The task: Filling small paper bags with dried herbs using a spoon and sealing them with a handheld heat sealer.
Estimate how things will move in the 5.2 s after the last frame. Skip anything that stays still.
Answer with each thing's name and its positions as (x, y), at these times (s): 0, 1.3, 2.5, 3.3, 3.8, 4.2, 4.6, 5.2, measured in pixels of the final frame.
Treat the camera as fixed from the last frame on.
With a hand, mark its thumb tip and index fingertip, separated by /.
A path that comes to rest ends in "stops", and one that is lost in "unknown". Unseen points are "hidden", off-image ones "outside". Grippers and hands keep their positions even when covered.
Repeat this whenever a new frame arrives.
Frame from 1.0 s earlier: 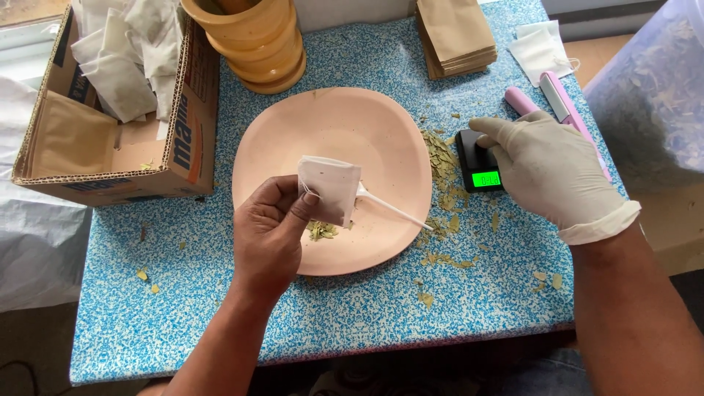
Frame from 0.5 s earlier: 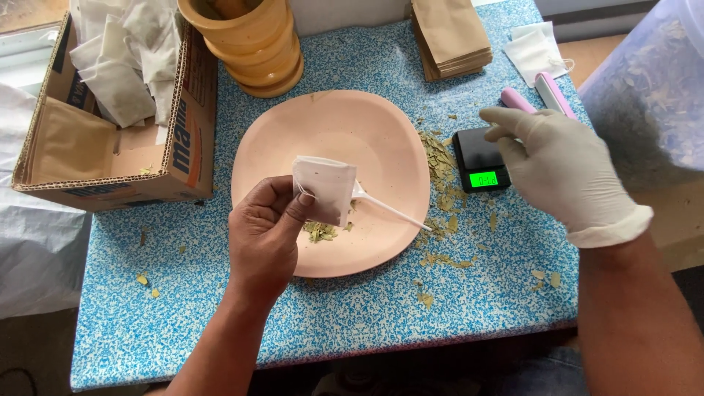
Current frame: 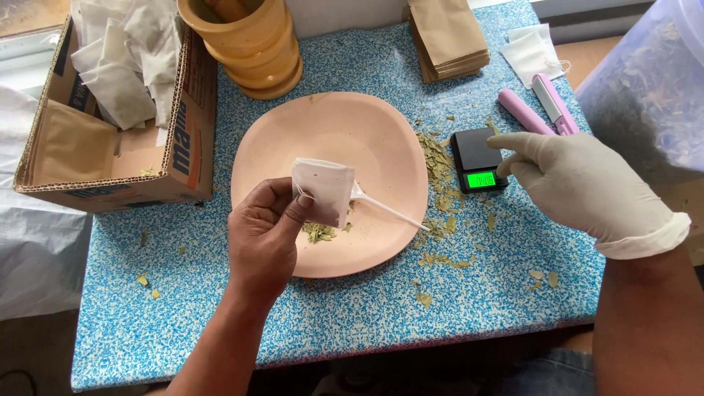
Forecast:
white herb-filled tea bag: (322, 192) (337, 195) (342, 202) (355, 195) (488, 123) (477, 139) stops
left hand: (309, 197)/(310, 183) (324, 206)/(322, 189) (330, 208)/(321, 182) (324, 206)/(311, 174) (315, 203)/(309, 176) stops
right hand: (515, 160)/(492, 142) (357, 222)/(357, 199) (361, 221)/(362, 201) (379, 213)/(376, 191) (502, 141)/(507, 123) (491, 150)/(499, 132) (512, 133)/(510, 130) (527, 113)/(520, 120)

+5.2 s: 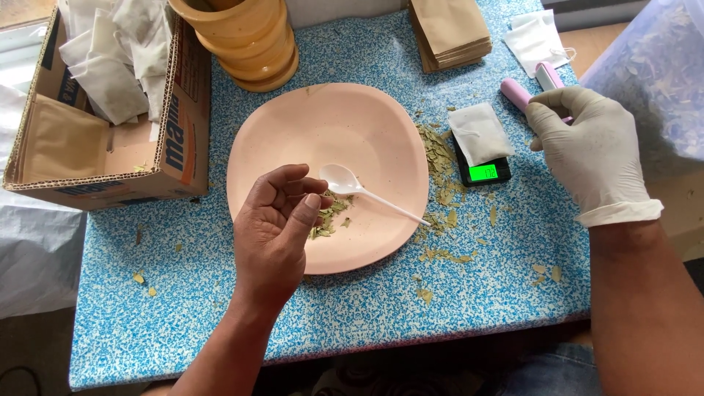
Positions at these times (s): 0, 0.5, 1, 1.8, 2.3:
right hand: (531, 104)/(523, 111) (530, 107)/(521, 112) (528, 105)/(521, 111) (520, 120)/(516, 121) (501, 133)/(507, 131)

